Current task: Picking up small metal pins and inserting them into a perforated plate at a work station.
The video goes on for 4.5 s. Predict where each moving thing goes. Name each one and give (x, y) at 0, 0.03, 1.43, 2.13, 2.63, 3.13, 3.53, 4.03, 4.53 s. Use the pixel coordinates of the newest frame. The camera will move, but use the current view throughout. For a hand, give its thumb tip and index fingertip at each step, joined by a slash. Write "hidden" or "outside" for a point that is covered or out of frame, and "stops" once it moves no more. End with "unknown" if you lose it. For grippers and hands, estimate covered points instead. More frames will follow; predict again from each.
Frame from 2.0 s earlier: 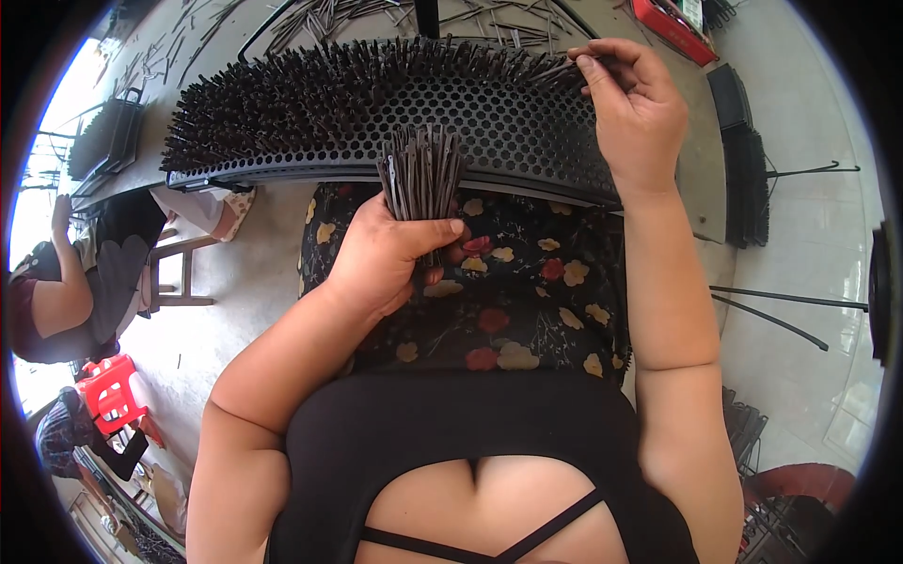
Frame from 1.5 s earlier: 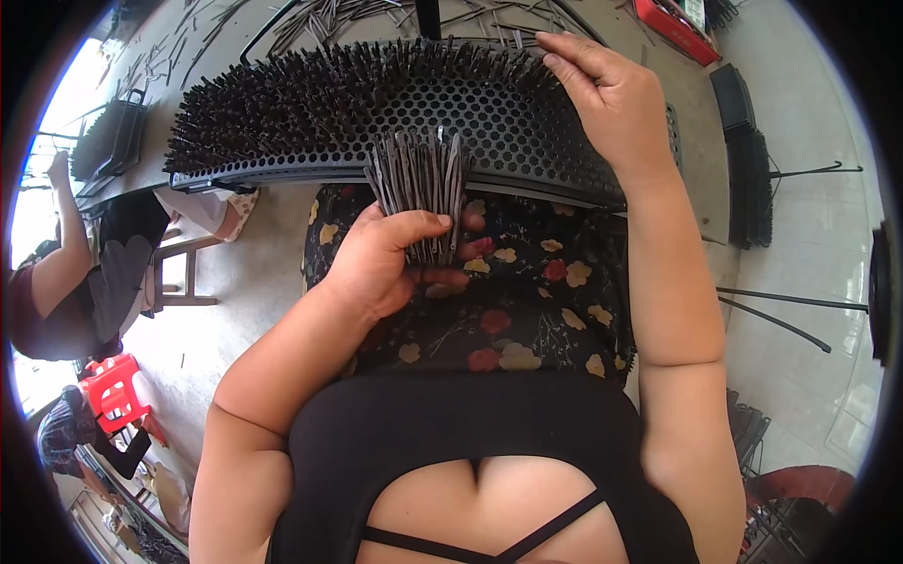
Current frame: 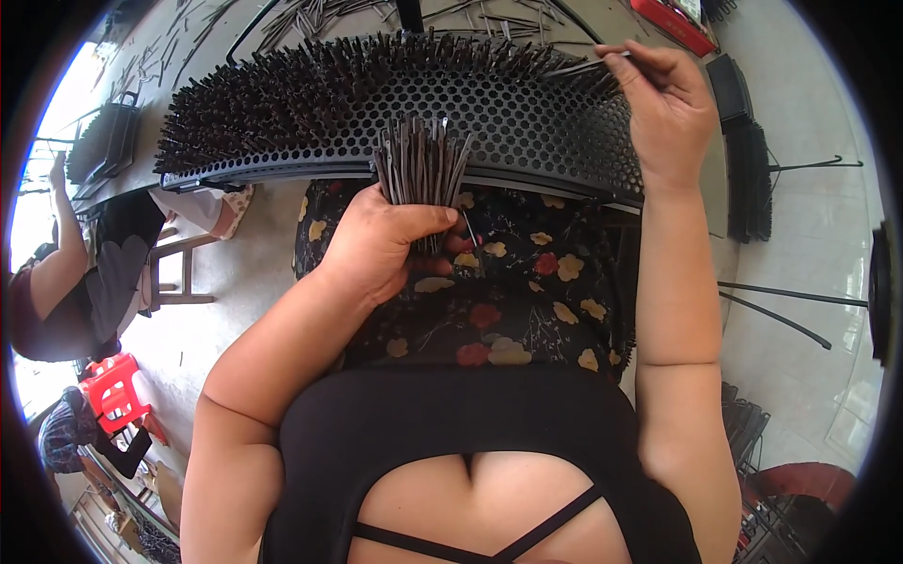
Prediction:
bundle of dark metal pins: (423, 175) (424, 175) (474, 183) (456, 174) (439, 170) (437, 168) (440, 167) (418, 156) (456, 177)
small pinch of metal pins: hidden hidden hidden (506, 174) (614, 68) (585, 64) (581, 56) hidden hidden
left hand: (450, 211)/(450, 204) (450, 211)/(449, 205) (498, 229)/(499, 215) (493, 220)/(495, 205) (464, 203)/(469, 207) (465, 202)/(466, 204) (464, 204)/(464, 202) (448, 191)/(450, 190) (492, 221)/(492, 210)
right hand: (614, 59)/(622, 49) (607, 60)/(615, 49) (576, 54)/(601, 24) (517, 180)/(520, 143) (631, 69)/(652, 50) (599, 63)/(607, 41) (594, 55)/(585, 37) (665, 129)/(671, 111) (536, 191)/(550, 138)

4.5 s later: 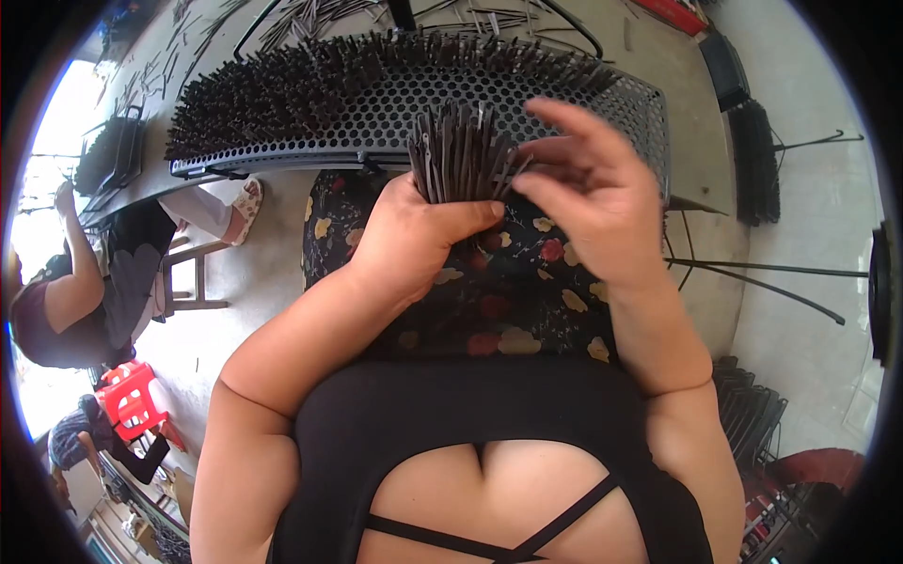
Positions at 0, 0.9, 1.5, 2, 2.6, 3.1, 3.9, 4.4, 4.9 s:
bundle of dark metal pins: (459, 162) (438, 164) (427, 167) (402, 166) (385, 169) (379, 173) (373, 170) stops
small pinch of metal pins: (514, 175) (626, 87) (605, 77) hidden hidden hidden hidden hidden hidden
small pinch of metal pins: hidden hidden hidden (446, 159) (423, 44) (400, 52) (404, 57) hidden hidden
left hand: (496, 204)/(496, 193) (470, 201)/(470, 197) (455, 201)/(458, 195) (442, 200)/(444, 177) (415, 204)/(415, 199) (411, 205)/(410, 202) unknown
right hand: (538, 171)/(549, 118) (654, 83)/(659, 73) (621, 81)/(621, 68) (452, 157)/(451, 135) (453, 27)/(448, 18) (423, 30)/(422, 22) (431, 35)/(428, 27) (409, 90)/(404, 65) (482, 15)/(497, 3)

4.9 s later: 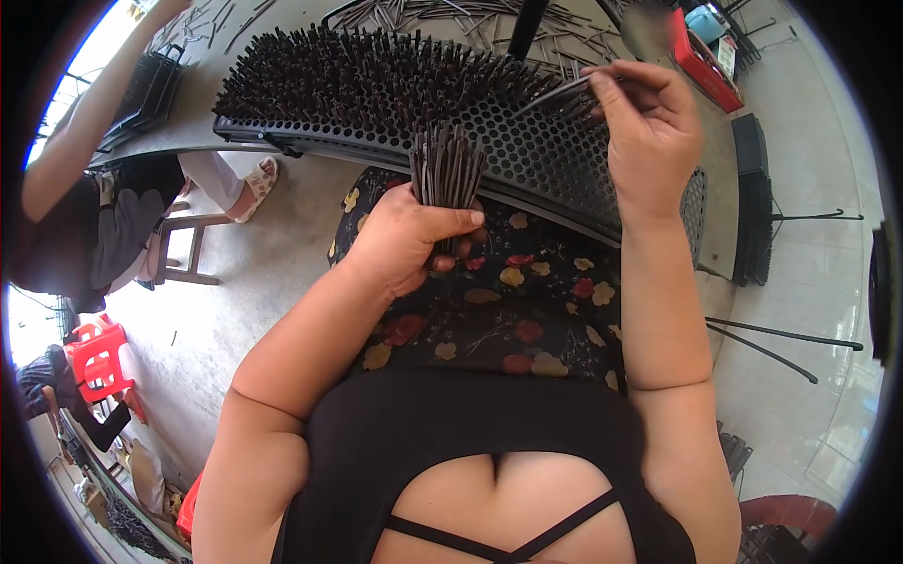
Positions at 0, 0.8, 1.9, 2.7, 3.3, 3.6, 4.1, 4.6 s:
bundle of dark metal pins: (447, 176) (445, 176) (456, 182) (460, 182) (482, 192) (473, 181) (471, 184) (465, 181)
small pinch of metal pins: hidden hidden (610, 100) (561, 86) hidden hidden hidden hidden
small pinch of metal pins: hidden hidden hidden hidden (526, 201) (590, 138) (598, 118) (582, 92)
left hand: (478, 218)/(475, 211) (475, 215)/(475, 209) (483, 221)/(487, 210) (483, 216)/(488, 204) (510, 237)/(514, 218) (501, 219)/(504, 211) (494, 212)/(500, 211) (488, 212)/(490, 207)
right hand: (594, 73)/(608, 67) (564, 81)/(572, 71) (614, 93)/(638, 82) (565, 91)/(570, 81) (536, 186)/(533, 172) (629, 124)/(631, 115) (630, 112)/(639, 113) (604, 101)/(606, 84)

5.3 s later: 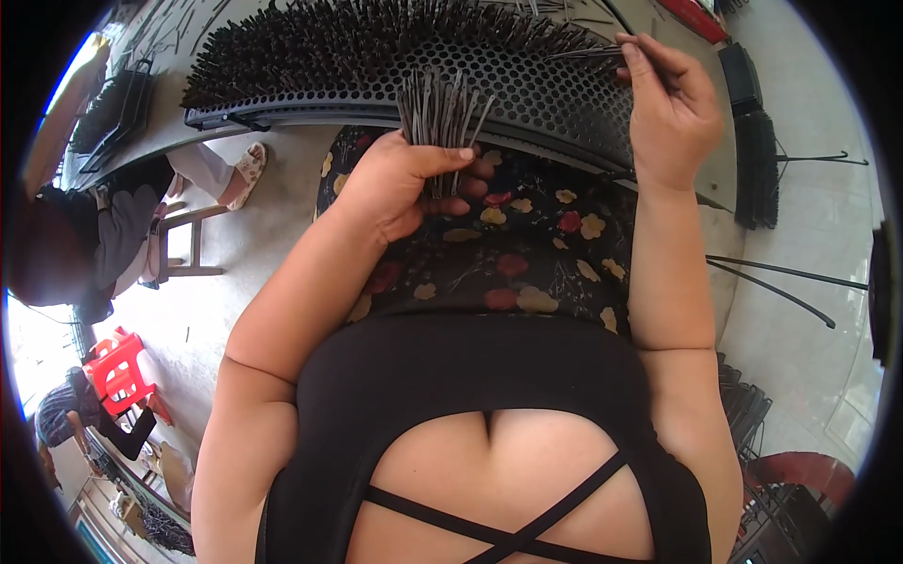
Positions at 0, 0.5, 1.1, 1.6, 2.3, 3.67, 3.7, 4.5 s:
bundle of dark metal pins: (440, 121) (445, 123) (441, 131) (450, 121) (443, 130) (442, 122) (445, 122) (489, 123)
small pinch of metal pins: (590, 52) (566, 39) (559, 30) hidden hidden hidden hidden hidden
small pinch of metal pins: hidden hidden hidden (590, 71) (581, 42) hidden hidden hidden
left hand: (468, 148)/(475, 147) (468, 159)/(473, 154) (464, 166)/(469, 160) (480, 161)/(485, 151) (465, 148)/(484, 146) (473, 148)/(476, 148) (473, 148)/(477, 148) (518, 157)/(523, 146)
right hand: (634, 48)/(637, 36) (584, 50)/(586, 39) (567, 42)/(568, 25) (616, 72)/(630, 53) (600, 47)/(602, 34) (654, 72)/(666, 67) (645, 72)/(657, 66) (550, 120)/(551, 97)

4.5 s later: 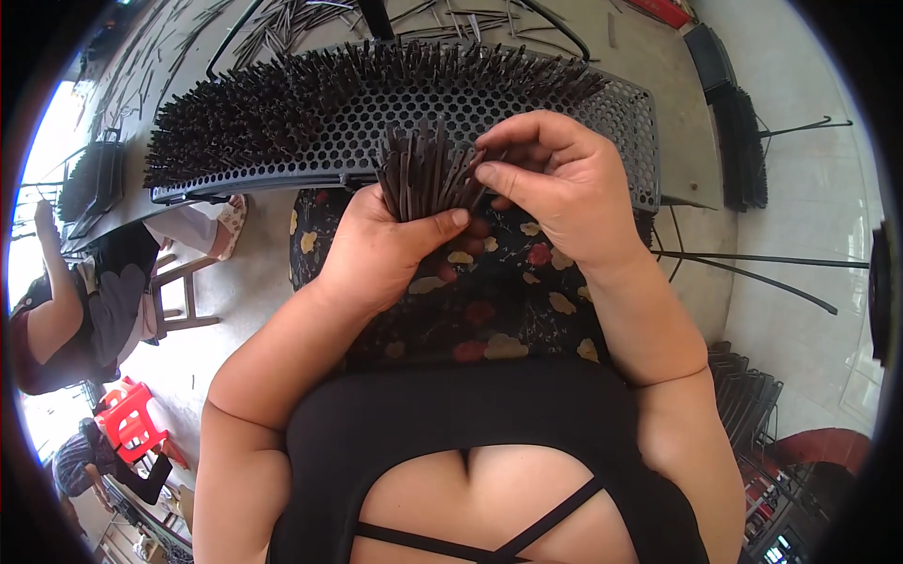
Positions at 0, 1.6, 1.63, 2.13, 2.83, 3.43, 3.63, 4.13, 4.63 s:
bundle of dark metal pins: (426, 179) (407, 184) (407, 185) (405, 201) (406, 246) (414, 238) (394, 212) (380, 257) (421, 202)
small pinch of metal pins: (471, 166) (554, 79) (554, 79) hidden hidden hidden hidden hidden hidden
left hand: (460, 211)/(467, 196) (432, 212)/(442, 205) (433, 213)/(442, 205) (418, 235)/(478, 228) (419, 293)/(459, 269) (446, 251)/(466, 236) (442, 268)/(464, 261) (463, 315)/(460, 295) (458, 231)/(464, 215)
right hand: (487, 168)/(486, 140) (578, 85)/(561, 54) (572, 88)/(557, 47) (677, 147)/(484, 77) (637, 155)/(406, 136) (640, 152)/(460, 71) (562, 255)/(444, 87) (605, 304)/(397, 185) (488, 198)/(492, 162)

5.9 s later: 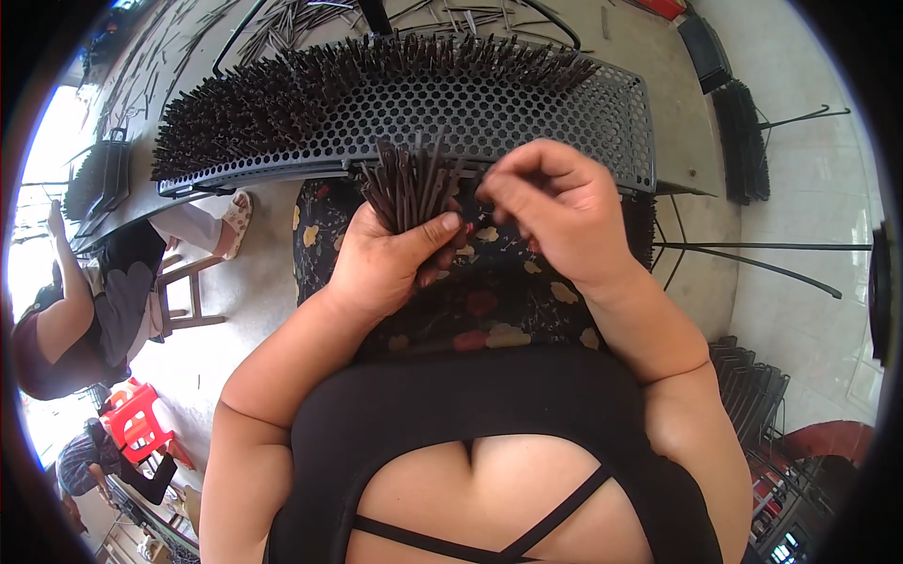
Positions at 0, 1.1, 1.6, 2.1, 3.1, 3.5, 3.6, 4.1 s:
bundle of dark metal pins: (411, 190) (429, 253) (429, 208) (419, 186) (407, 170) (346, 167) (340, 166) (350, 183)
small pinch of metal pins: hidden hidden hidden (461, 182) (560, 81) hidden hidden hidden
small pinch of metal pins: hidden hidden hidden hidden hidden (414, 153) (409, 83) (382, 66)
left hand: (453, 220)/(460, 199) (477, 268)/(469, 228) (478, 240)/(471, 232) (464, 210)/(468, 201) (443, 196)/(446, 188) (394, 188)/(396, 172) (383, 189)/(386, 174) (370, 198)/(397, 182)
right hand: (504, 171)/(507, 192) (585, 145)/(581, 233) (535, 274)/(548, 271) (470, 194)/(471, 170) (560, 90)/(567, 69) (436, 97)/(436, 89) (442, 54)/(439, 43) (416, 46)/(417, 39)

